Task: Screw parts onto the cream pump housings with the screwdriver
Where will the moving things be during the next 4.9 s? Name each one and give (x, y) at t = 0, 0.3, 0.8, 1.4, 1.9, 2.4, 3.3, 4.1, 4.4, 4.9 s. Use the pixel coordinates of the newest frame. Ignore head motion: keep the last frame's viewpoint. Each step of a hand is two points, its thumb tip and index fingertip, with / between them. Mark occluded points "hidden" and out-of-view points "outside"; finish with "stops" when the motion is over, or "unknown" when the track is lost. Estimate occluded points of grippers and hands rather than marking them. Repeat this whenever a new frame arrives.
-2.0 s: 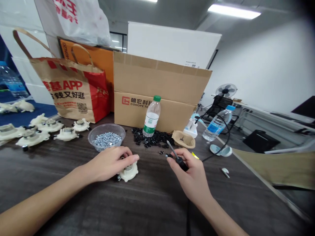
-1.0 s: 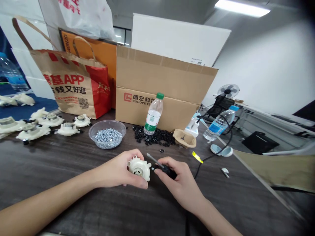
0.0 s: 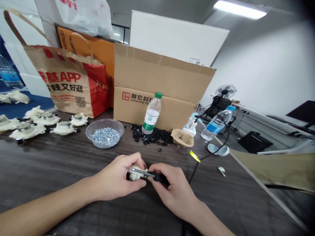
black-handled screwdriver: (153, 175) (153, 174) (153, 173) (157, 166) (161, 158) (155, 163) stops
cream pump housing: (136, 173) (135, 174) (135, 174) (133, 170) (129, 161) (126, 155) (128, 155) stops
small black clip with screw: (146, 174) (145, 175) (145, 174) (143, 168) (137, 150) (133, 142) stops
right hand: (154, 178)/(148, 176) (149, 177)/(147, 175) (148, 175)/(148, 175) (153, 168)/(152, 170) (157, 161)/(155, 162) (154, 166)/(152, 165) (153, 165)/(149, 164) (153, 165)/(149, 169) (153, 165)/(150, 169) (154, 165)/(153, 166)

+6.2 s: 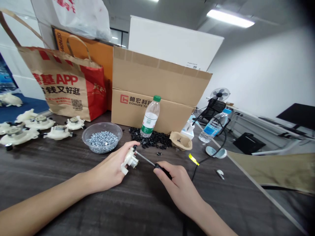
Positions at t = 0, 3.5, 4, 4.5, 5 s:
black-handled screwdriver: (157, 166) hidden (160, 171) (159, 168) (157, 172)

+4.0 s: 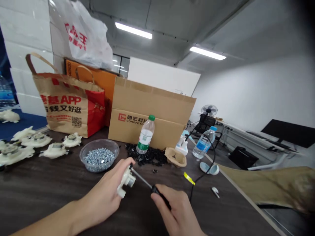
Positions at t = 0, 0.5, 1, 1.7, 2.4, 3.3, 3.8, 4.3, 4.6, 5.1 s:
right hand: (154, 194)/(154, 204) (153, 190)/(154, 192) (153, 195)/(151, 202) (155, 199)/(151, 192) (150, 190)/(150, 206) (151, 194)/(157, 213) (149, 193)/(153, 206) (152, 192)/(148, 184) (152, 192)/(149, 186) (151, 193)/(158, 199)

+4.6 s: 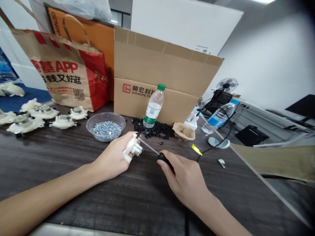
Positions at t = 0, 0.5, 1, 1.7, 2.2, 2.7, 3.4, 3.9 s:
black-handled screwdriver: (160, 156) (169, 162) (163, 170) (160, 176) (169, 159) (168, 150) (163, 156) (165, 154)
cream pump housing: (133, 148) (136, 151) (138, 176) (135, 180) (139, 167) (117, 129) (47, 97) hidden
small black clip with screw: (138, 135) (141, 139) (152, 170) (151, 176) (156, 168) hidden hidden hidden
left hand: (134, 152)/(142, 139) (142, 168)/(146, 148) (127, 185)/(142, 190) (124, 178)/(145, 190) (133, 157)/(143, 185) (110, 124)/(109, 131) (44, 98)/(36, 94) (83, 100)/(81, 96)
right hand: (162, 161)/(159, 156) (160, 162)/(168, 167) (151, 179)/(151, 171) (152, 181)/(149, 175) (157, 170)/(153, 170) (162, 151)/(154, 159) (154, 159)/(154, 167) (158, 155)/(157, 163)

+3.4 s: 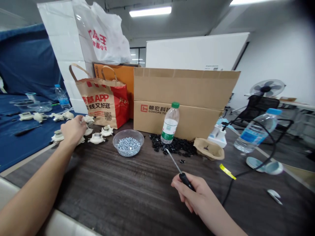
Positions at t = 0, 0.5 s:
left hand: (87, 121)/(83, 119) (111, 122)/(110, 119)

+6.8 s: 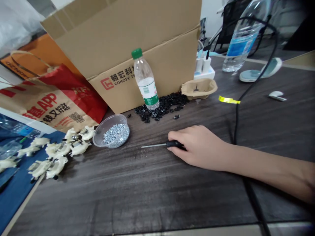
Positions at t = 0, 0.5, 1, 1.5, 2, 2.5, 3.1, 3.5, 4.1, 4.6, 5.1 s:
black-handled screwdriver: (168, 144) (180, 144) hidden hidden hidden (178, 146) stops
cream pump housing: hidden hidden (177, 137) (173, 145) (173, 147) (167, 159) (166, 160) (171, 156) (170, 152) (167, 153) (165, 150)
small black clip with screw: (177, 117) (177, 117) (177, 117) (177, 117) (177, 117) (177, 117) (177, 117) (176, 119) (187, 122) (184, 135) (183, 165)
right hand: (173, 146)/(177, 144) (186, 144)/(186, 142) (187, 140)/(193, 138) (185, 132)/(178, 135) (179, 162)/(172, 137) (184, 169)/(169, 146) (194, 123)/(180, 121) (187, 122)/(173, 118) (189, 124)/(186, 123) (187, 135)/(183, 136) (191, 167)/(181, 177)

